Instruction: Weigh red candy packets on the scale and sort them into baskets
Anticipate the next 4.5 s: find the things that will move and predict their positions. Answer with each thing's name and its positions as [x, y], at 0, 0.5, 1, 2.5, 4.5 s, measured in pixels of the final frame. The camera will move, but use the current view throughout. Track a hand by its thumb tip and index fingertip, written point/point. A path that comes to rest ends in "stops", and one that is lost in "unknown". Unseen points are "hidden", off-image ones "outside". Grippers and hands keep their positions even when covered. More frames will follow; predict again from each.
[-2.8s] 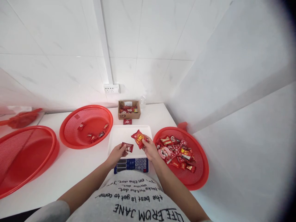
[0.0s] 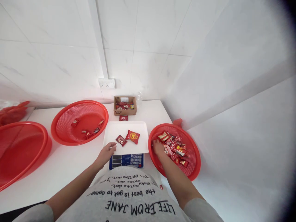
small maroon candy packet: hidden hidden [160, 136] [130, 146] [132, 146]
left hand: [117, 145]/[117, 145] [118, 145]/[118, 145] [119, 145]/[119, 145] [127, 152]/[126, 140] [113, 153]/[114, 142]

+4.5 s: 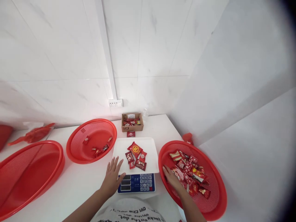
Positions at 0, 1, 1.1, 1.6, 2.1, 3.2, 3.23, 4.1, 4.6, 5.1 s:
red candy packet with gold emblem: [136, 149] [136, 149] [136, 149] [136, 149] [139, 148] [139, 149] [139, 149] [129, 150] stops
red plastic mesh basket: [29, 176] [29, 176] [29, 176] [29, 176] [29, 176] [29, 176] [29, 176] [29, 176] [29, 176] [58, 163]
left hand: [122, 172]/[123, 160] [130, 165]/[131, 156] [131, 166]/[132, 157] [133, 166]/[135, 158] [145, 165]/[143, 150] [141, 159]/[139, 148] [141, 157]/[139, 147] [131, 162]/[127, 149] [94, 165]/[91, 158] unknown

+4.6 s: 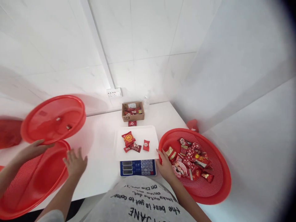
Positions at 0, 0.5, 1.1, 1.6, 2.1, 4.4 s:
red candy packet with gold emblem: [129, 138] [129, 138] [129, 136] hidden hidden [97, 141]
red plastic mesh basket: [35, 178] [65, 155] [87, 138] stops
right hand: [158, 159]/[156, 150] [157, 158]/[156, 150] [157, 159]/[156, 150] [158, 158]/[156, 150] [158, 158]/[157, 150] [177, 146]/[180, 140]

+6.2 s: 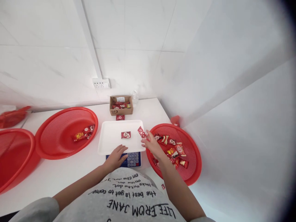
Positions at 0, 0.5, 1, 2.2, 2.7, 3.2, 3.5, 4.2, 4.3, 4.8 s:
pink cartoon candy packet: hidden hidden hidden [136, 140] [138, 140] [132, 143] stops
small dark red candy packet: hidden hidden [159, 151] [123, 141] stops
left hand: [127, 155]/[128, 148] [123, 153]/[125, 147] [124, 154]/[125, 148] [126, 153]/[127, 143] [138, 148]/[141, 138] [129, 152]/[132, 142] [117, 153]/[117, 144] [121, 150]/[121, 141] [121, 149]/[121, 139] [128, 137]/[129, 128]
right hand: [143, 137]/[146, 129] [154, 162]/[151, 153] [159, 150]/[159, 148] [142, 137]/[143, 131] [155, 150]/[157, 144] [152, 148]/[151, 141] unknown

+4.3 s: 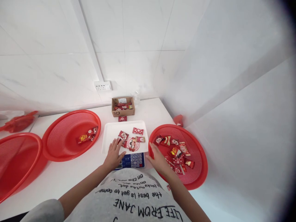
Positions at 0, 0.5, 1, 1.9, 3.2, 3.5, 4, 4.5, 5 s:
dark red candy packet with white cartoon: [123, 135] [123, 135] [123, 135] [123, 135] [123, 135] [126, 129] hidden hidden hidden
red polka-dot candy packet: [138, 131] [138, 131] [140, 132] [133, 134] [132, 140] [133, 139] [128, 144] stops
pink cartoon candy packet: [133, 144] [133, 144] [129, 143] [124, 140] [113, 141] [113, 141] [112, 136] [116, 133] [117, 133]
left hand: [124, 151]/[124, 140] [131, 138]/[132, 129] [140, 143]/[141, 134] [137, 148]/[140, 140] [130, 144]/[132, 135] [134, 136]/[130, 128] [129, 140]/[130, 132] [130, 139]/[129, 131] [132, 139]/[132, 132]
right hand: [148, 155]/[149, 143] [150, 160]/[151, 148] [149, 160]/[151, 148] [149, 161]/[152, 149] [149, 162]/[151, 149] [149, 162]/[151, 149] [149, 162]/[151, 149] [151, 157]/[153, 145] [151, 158]/[153, 147]

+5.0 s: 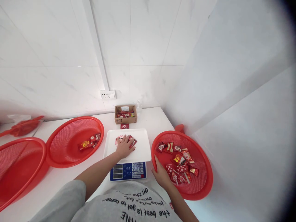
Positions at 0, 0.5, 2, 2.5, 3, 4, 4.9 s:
red plastic mesh basket: [18, 170] [18, 170] [12, 184] [23, 176] [33, 170] [51, 134] [82, 119]
red plastic mesh basket: [75, 142] [76, 141] [71, 127] [52, 129] [21, 133] stops
left hand: [134, 147]/[134, 139] [105, 140]/[103, 135] [78, 151]/[70, 145] unknown

